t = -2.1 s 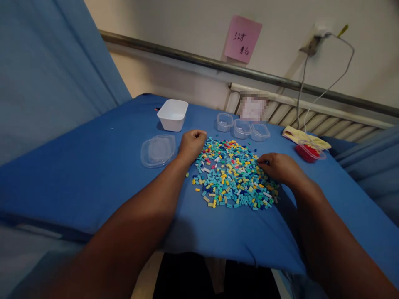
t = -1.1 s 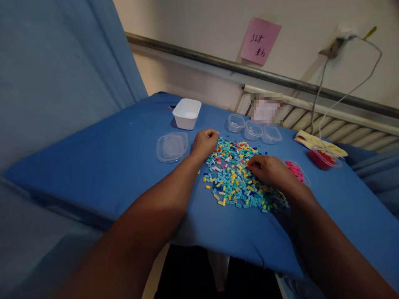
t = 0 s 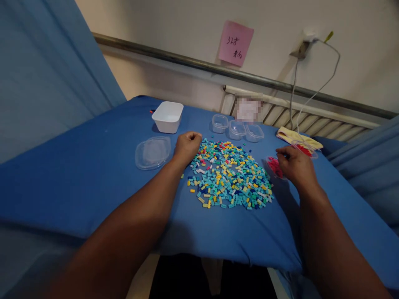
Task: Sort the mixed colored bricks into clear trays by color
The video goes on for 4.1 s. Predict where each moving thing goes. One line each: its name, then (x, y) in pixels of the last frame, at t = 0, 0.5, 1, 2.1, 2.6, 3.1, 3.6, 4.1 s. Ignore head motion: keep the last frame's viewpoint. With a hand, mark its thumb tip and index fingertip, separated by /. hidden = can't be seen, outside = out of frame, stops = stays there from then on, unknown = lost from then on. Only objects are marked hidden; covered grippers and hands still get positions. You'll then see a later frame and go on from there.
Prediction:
small pink brick: (203, 164) (203, 164) (203, 164) (202, 167) (214, 164) (226, 160) (239, 156) (281, 164)
right hand: (276, 155)/(273, 152) (228, 162)/(224, 163) (212, 164)/(206, 166) (207, 163)/(207, 167) (208, 169)/(207, 169) (205, 170)/(202, 172) (240, 161)/(241, 161) (283, 167)/(280, 167)

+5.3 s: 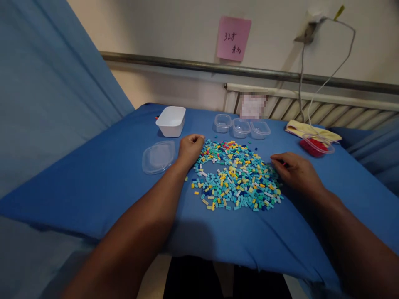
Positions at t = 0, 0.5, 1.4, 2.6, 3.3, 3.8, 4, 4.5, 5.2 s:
small pink brick: hidden hidden hidden hidden hidden (213, 159) (214, 157) (217, 161) (290, 157)
right hand: (273, 162)/(268, 160) (218, 156)/(221, 148) (198, 173)/(199, 158) (213, 167)/(207, 169) (212, 169)/(206, 173) (218, 163)/(211, 165) (221, 163)/(214, 164) (221, 164)/(221, 168) (292, 161)/(289, 160)

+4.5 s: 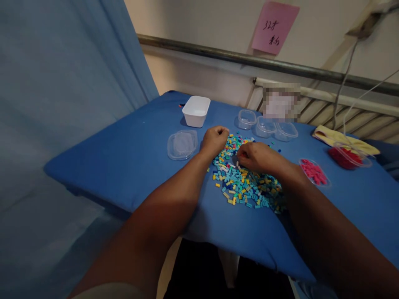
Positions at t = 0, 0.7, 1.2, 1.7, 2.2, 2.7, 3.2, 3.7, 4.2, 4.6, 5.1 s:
small pink brick: (239, 154) (318, 162) hidden hidden hidden hidden hidden hidden hidden hidden hidden
small pink brick: (228, 165) (228, 165) (228, 165) (221, 162) (253, 143) (278, 148) (305, 154) hidden hidden hidden hidden
left hand: (228, 130)/(229, 135) (229, 127)/(226, 132) (228, 129)/(227, 134) (228, 131)/(228, 135) (228, 131)/(229, 135) (229, 130)/(230, 135) (227, 138)/(230, 140) (219, 150)/(226, 149) (220, 152)/(227, 151) (223, 148)/(226, 148) (224, 151)/(228, 152)
right hand: (243, 158)/(242, 162) (320, 166)/(315, 165) (314, 167)/(310, 162) (232, 165)/(221, 165) (253, 146)/(250, 148) (242, 151)/(242, 154) (307, 158)/(302, 155) (317, 169)/(312, 165) (331, 164)/(327, 160) stops

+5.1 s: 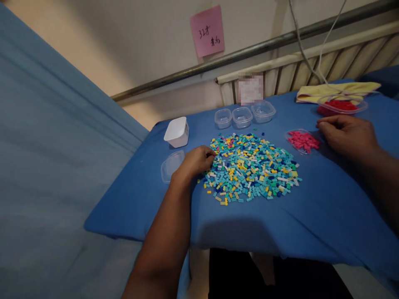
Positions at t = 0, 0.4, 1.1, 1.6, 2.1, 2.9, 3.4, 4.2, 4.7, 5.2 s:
small pink brick: (216, 153) (217, 152) (254, 151) (261, 147) (304, 134) hidden hidden hidden hidden hidden
small pink brick: hidden hidden hidden hidden hidden hidden hidden (256, 153) (285, 167) (283, 165)
left hand: (211, 158)/(216, 157) (212, 158)/(218, 158) (258, 157)/(253, 156) (254, 148)/(248, 142) (216, 147)/(218, 146) (216, 151)/(217, 147) (216, 152)/(218, 151) (264, 153)/(258, 154) (231, 142)/(229, 141) (230, 143)/(229, 143)
right hand: (320, 126)/(317, 123) (319, 126)/(317, 124) (262, 157)/(250, 152) (269, 150)/(254, 148) (306, 135)/(301, 129) (319, 125)/(317, 123) (318, 125)/(315, 123) (261, 156)/(255, 155) (284, 146)/(280, 146) (289, 168)/(285, 172)

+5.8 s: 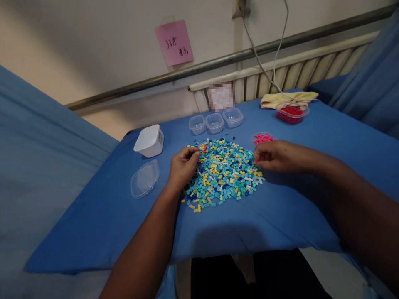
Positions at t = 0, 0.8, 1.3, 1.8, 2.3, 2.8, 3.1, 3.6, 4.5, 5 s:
small pink brick: (204, 150) (204, 150) (204, 150) (204, 150) (205, 151) (212, 151) (217, 151) (228, 152) (262, 138) hidden
left hand: (200, 153)/(200, 152) (194, 153)/(195, 145) (193, 166)/(197, 160) (203, 157)/(205, 150) (202, 152)/(206, 153) (204, 155)/(206, 157) (205, 154)/(207, 153) (231, 152)/(228, 152) (195, 142)/(196, 139) (199, 146)/(197, 143)
right hand: (259, 164)/(260, 164) (274, 130)/(275, 134) (278, 127)/(274, 132) (279, 126)/(274, 131) (276, 127)/(273, 132) (275, 128)/(273, 133) (275, 129)/(273, 133) (246, 147)/(240, 139) (263, 140)/(261, 139) (273, 128)/(273, 134)

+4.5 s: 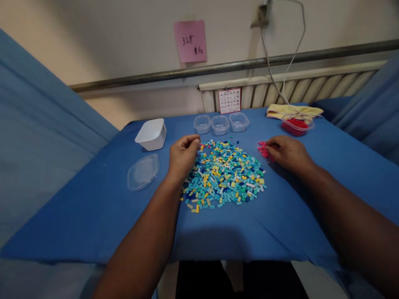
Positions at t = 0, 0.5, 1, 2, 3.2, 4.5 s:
small pink brick: (202, 147) (202, 147) (202, 147) (207, 148) (260, 140) hidden
left hand: (200, 141)/(200, 139) (202, 145)/(200, 142) (196, 151)/(199, 147) (202, 150)/(206, 149) (254, 143)/(254, 142) (207, 150)/(208, 150)
right hand: (266, 147)/(265, 146) (277, 137)/(276, 143) stops

